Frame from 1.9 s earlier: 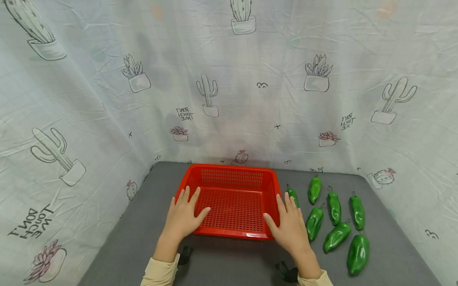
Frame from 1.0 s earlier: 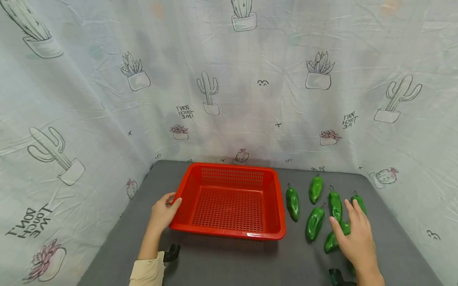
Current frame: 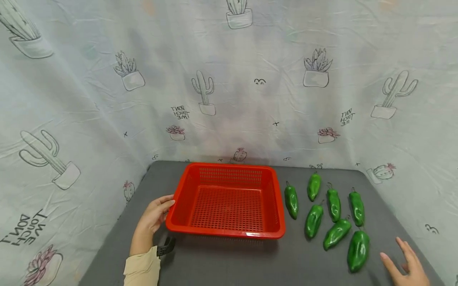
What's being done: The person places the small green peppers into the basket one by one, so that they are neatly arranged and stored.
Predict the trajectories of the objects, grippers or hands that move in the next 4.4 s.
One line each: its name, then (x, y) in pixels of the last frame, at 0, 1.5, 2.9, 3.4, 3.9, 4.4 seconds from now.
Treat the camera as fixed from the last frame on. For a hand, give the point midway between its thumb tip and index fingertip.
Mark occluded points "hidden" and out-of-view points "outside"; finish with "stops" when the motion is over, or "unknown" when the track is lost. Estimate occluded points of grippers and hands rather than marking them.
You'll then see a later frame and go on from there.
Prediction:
green pepper: (358, 250) (356, 250) (363, 243) (347, 214) (321, 195) (290, 183)
right hand: (393, 247) (354, 240) (365, 236) (352, 208) (327, 191) (293, 179)

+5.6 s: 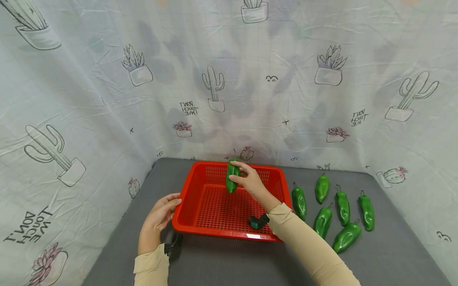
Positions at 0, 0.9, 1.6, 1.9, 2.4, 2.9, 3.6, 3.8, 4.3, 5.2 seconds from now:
green pepper: (233, 176) (209, 192) (206, 199) stops
right hand: (228, 170) (202, 187) (197, 196) (197, 198) (195, 200) (196, 196) (217, 178) (221, 175) (239, 163) (305, 182)

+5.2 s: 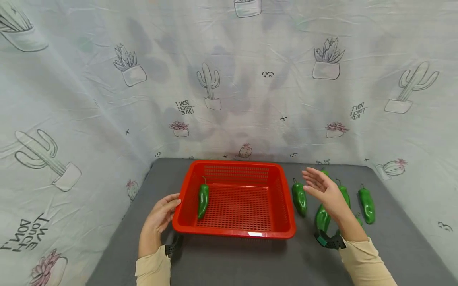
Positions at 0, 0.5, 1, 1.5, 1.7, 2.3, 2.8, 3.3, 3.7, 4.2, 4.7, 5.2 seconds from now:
green pepper: (358, 222) (358, 222) (358, 222) (341, 230) (340, 231) (339, 231) (339, 232) (341, 234) (341, 232) (334, 219) (317, 206) (302, 193)
right hand: (305, 178) (342, 206) (355, 223) (347, 225) (346, 224) (344, 225) (344, 225) (346, 227) (346, 225) (341, 210) (324, 194) (306, 181)

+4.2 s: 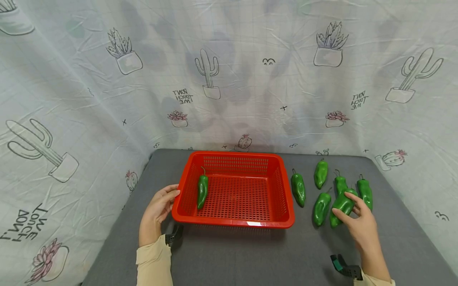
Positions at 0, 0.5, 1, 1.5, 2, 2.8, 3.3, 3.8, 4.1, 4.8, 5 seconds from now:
green pepper: (343, 207) (326, 190) (309, 177) (287, 165) (263, 162) (235, 169) (224, 179) (218, 184) (216, 187) (215, 194) (215, 194)
right hand: (340, 201) (324, 184) (306, 171) (284, 160) (260, 158) (230, 166) (216, 176) (209, 182) (207, 184) (207, 191) (207, 191)

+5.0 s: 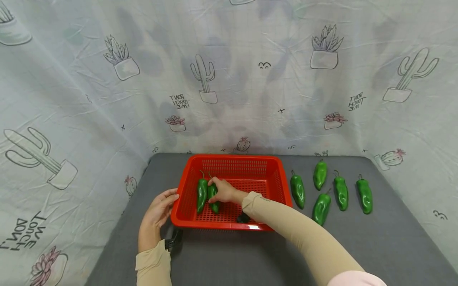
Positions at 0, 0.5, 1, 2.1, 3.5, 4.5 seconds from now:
right hand: (205, 194) (204, 195) (204, 194) (207, 186) (261, 153) (340, 165)

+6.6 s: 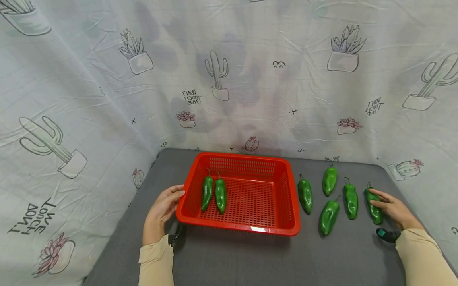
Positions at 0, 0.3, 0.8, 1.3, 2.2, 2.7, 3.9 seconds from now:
green pepper: (374, 205) (375, 205) (374, 205) (373, 198) (344, 169) (321, 165) (267, 164)
right hand: (369, 193) (368, 195) (367, 195) (369, 184) (341, 163) (319, 158) (262, 157)

